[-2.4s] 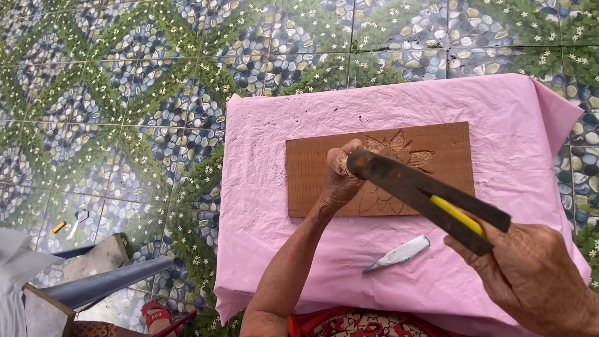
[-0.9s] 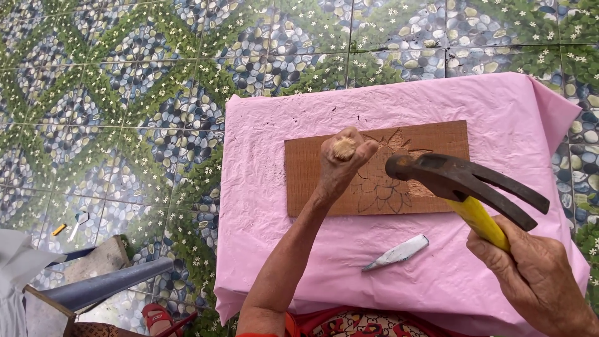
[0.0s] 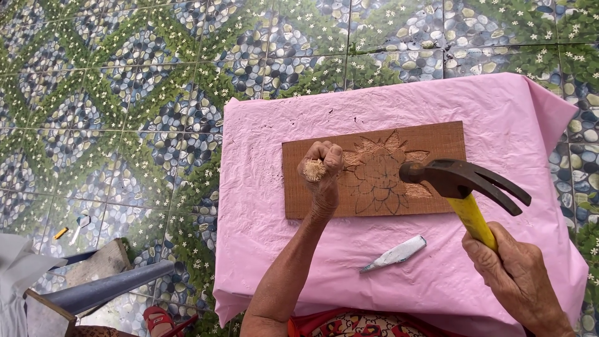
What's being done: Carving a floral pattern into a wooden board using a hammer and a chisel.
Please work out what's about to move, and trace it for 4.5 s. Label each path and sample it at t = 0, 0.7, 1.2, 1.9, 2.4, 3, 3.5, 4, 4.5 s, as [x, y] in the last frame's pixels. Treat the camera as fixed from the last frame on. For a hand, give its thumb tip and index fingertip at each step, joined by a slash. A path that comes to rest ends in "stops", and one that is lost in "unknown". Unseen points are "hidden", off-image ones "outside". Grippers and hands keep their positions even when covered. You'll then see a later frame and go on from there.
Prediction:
claw hammer with yellow and black handle: [470, 215] [459, 212] [437, 208] [431, 213] [483, 239] [444, 206] [443, 208] [527, 224] [431, 198]
chisel with wooden handle: [315, 169] [325, 162] [322, 159] [339, 168] [347, 164] [322, 159] [323, 162] [338, 162] [325, 161]
left hand: [338, 147]/[327, 166] [347, 142]/[340, 157] [345, 141]/[336, 153] [370, 149]/[354, 158] [366, 148]/[352, 158] [344, 142]/[334, 152] [347, 144]/[338, 155] [357, 144]/[348, 154] [353, 150]/[339, 154]
right hand: [473, 245]/[470, 252] [463, 241]/[463, 250] [436, 237]/[434, 227] [427, 240]/[433, 211] [456, 242]/[461, 248] [443, 236]/[446, 212] [441, 240]/[446, 226] [481, 238]/[483, 257] [431, 229]/[427, 182]

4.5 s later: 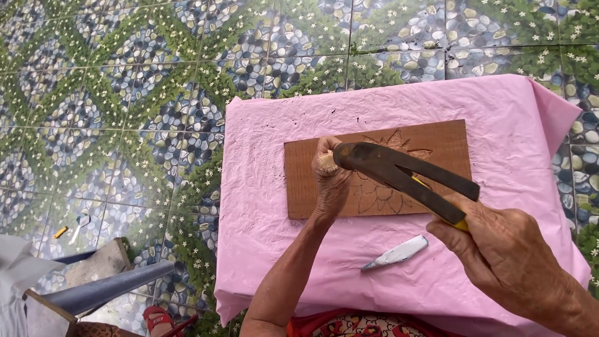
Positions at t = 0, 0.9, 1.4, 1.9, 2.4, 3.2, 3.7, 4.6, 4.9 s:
claw hammer with yellow and black handle: [435, 201] [441, 209] [419, 204] [446, 201] [423, 198] [395, 171] [434, 193] [510, 207] [419, 180]
chisel with wooden handle: [328, 163] [325, 165] [328, 163] [341, 167] [325, 157] [323, 159] [321, 162] [341, 163] [335, 162]
left hand: [355, 152]/[342, 155] [349, 145]/[337, 158] [356, 153]/[344, 158] [361, 155]/[352, 143] [355, 146]/[346, 156] [350, 149]/[342, 141] [347, 144]/[335, 153] [356, 143]/[345, 159] [353, 147]/[347, 160]
right hand: [435, 233]/[431, 185] [443, 240]/[433, 199] [423, 228]/[434, 208] [439, 227]/[427, 187] [423, 225]/[437, 209] [415, 195]/[417, 162] [438, 223]/[452, 207] [487, 228]/[487, 186] [435, 207]/[454, 192]

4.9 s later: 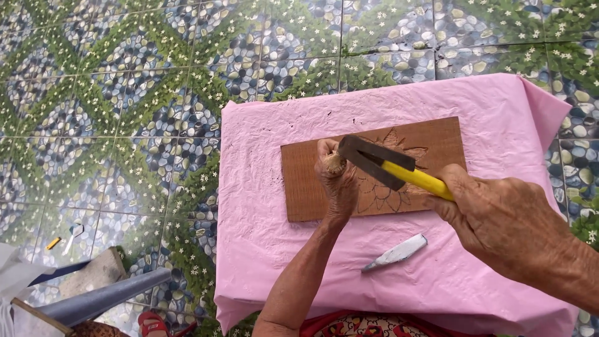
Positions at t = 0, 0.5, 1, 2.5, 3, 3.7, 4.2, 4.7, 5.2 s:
claw hammer with yellow and black handle: [416, 178] [441, 191] [437, 192] [436, 193] [433, 196] [449, 195] [463, 190] [472, 194] [495, 200]
chisel with wooden handle: [333, 163] [321, 159] [324, 163] [323, 167] [326, 171] [351, 166] [367, 162] [377, 162] [393, 167]
left hand: [350, 147]/[345, 161] [345, 145]/[341, 154] [347, 153]/[343, 159] [341, 159]/[329, 162] [352, 156]/[342, 163] [371, 159]/[365, 150] [386, 157]/[371, 159] [387, 162]/[378, 163] [404, 160]/[387, 168]
right hand: [433, 204]/[452, 189] [445, 219]/[445, 180] [444, 221]/[452, 199] [443, 225]/[449, 196] [440, 225]/[447, 204] [452, 226]/[466, 204] [464, 217]/[468, 189] [473, 227]/[487, 232] [490, 232]/[488, 245]

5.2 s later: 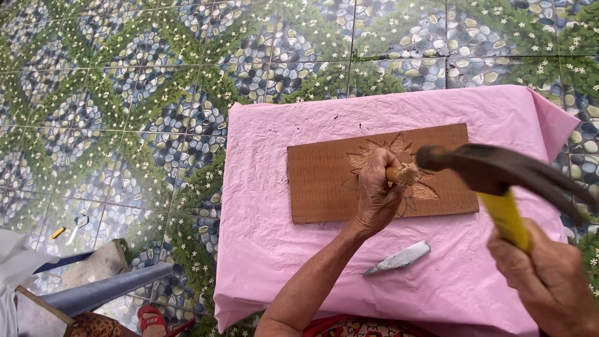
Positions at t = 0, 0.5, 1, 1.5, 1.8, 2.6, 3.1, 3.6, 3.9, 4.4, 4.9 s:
claw hammer with yellow and black handle: [503, 212] [501, 216] [499, 222] [482, 220] [481, 220] [467, 216] [468, 215] [466, 213] [418, 182] [450, 195] [451, 222]
chisel with wooden handle: [401, 174] [401, 175] [322, 163] [322, 164] [323, 165] [334, 166] [348, 169] [350, 174] [344, 164] [331, 169] hidden
left hand: [412, 168]/[394, 175] [414, 169]/[395, 176] [351, 150]/[343, 159] [348, 151]/[340, 161] [349, 152]/[341, 161] [360, 153]/[349, 166] [371, 160]/[366, 149] [372, 163]/[367, 172] [364, 158]/[358, 159] [354, 155]/[346, 166] [362, 158]/[360, 159]
right hand: [496, 244]/[493, 257] [494, 244]/[492, 256] [492, 249]/[487, 261] [482, 248]/[475, 261] [481, 248]/[475, 262] [469, 245]/[465, 258] [449, 238]/[456, 209] [455, 241]/[448, 199] [430, 212]/[457, 200] [453, 227]/[467, 204] [449, 228]/[445, 206]

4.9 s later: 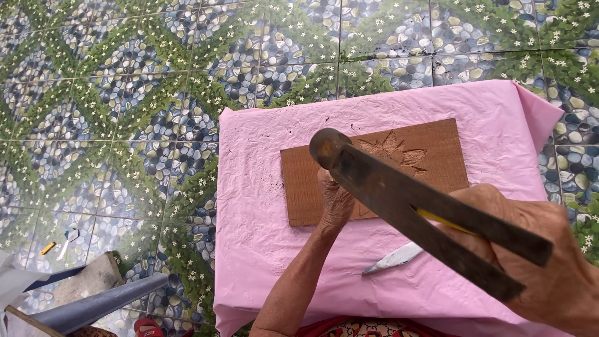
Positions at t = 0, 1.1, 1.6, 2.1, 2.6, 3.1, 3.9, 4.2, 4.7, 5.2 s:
claw hammer with yellow and black handle: [447, 221] [473, 199] [516, 191] [502, 184] [533, 214] [523, 216] [539, 228] [515, 204] [511, 201] [481, 226]
chisel with wooden handle: hidden [303, 172] [295, 191] [292, 198] [270, 187] [255, 196] [268, 179] [285, 173] [283, 184] [302, 218]
wooden board with flower carving: [373, 172] [373, 172] [378, 171] [378, 174] [386, 191] [383, 190] [383, 192] [379, 183] [379, 179] [378, 178]
left hand: [356, 159]/[355, 161] [323, 155]/[317, 160] [307, 186]/[300, 179] [301, 200]/[293, 178] [283, 191]/[276, 169] [268, 194]/[261, 171] [274, 183]/[275, 163] [285, 182]/[292, 175] [287, 189]/[286, 159] [308, 221]/[314, 191]
right hand: [447, 228]/[441, 205] [463, 226]/[462, 235] [494, 204]/[488, 192] [483, 200]/[478, 186] [480, 234]/[497, 230] [473, 236]/[492, 236] [485, 251]/[501, 250] [472, 228]/[486, 222] [478, 225]/[485, 219] [470, 245]/[493, 228]

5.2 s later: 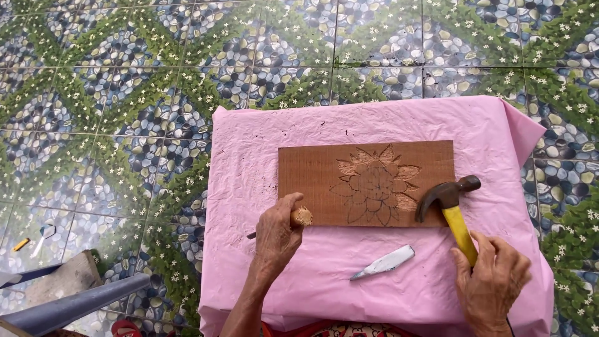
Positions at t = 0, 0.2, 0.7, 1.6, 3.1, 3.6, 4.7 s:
chisel with wooden handle: [288, 221] [306, 230] [310, 240] [317, 248] stops
carving knife with white handle: [386, 262] [386, 262] [347, 178] [304, 171] [379, 138] [372, 154] [377, 161]
left hand: [294, 225]/[302, 194] [315, 231]/[320, 204] [322, 246]/[328, 215] [327, 253]/[334, 209] [327, 248]/[336, 213] stops
right hand: [449, 250]/[471, 235] [392, 274]/[395, 249] [370, 177]/[375, 173] [319, 171]/[324, 176] [377, 145]/[385, 142] [376, 151]/[365, 151] [365, 158]/[364, 153]

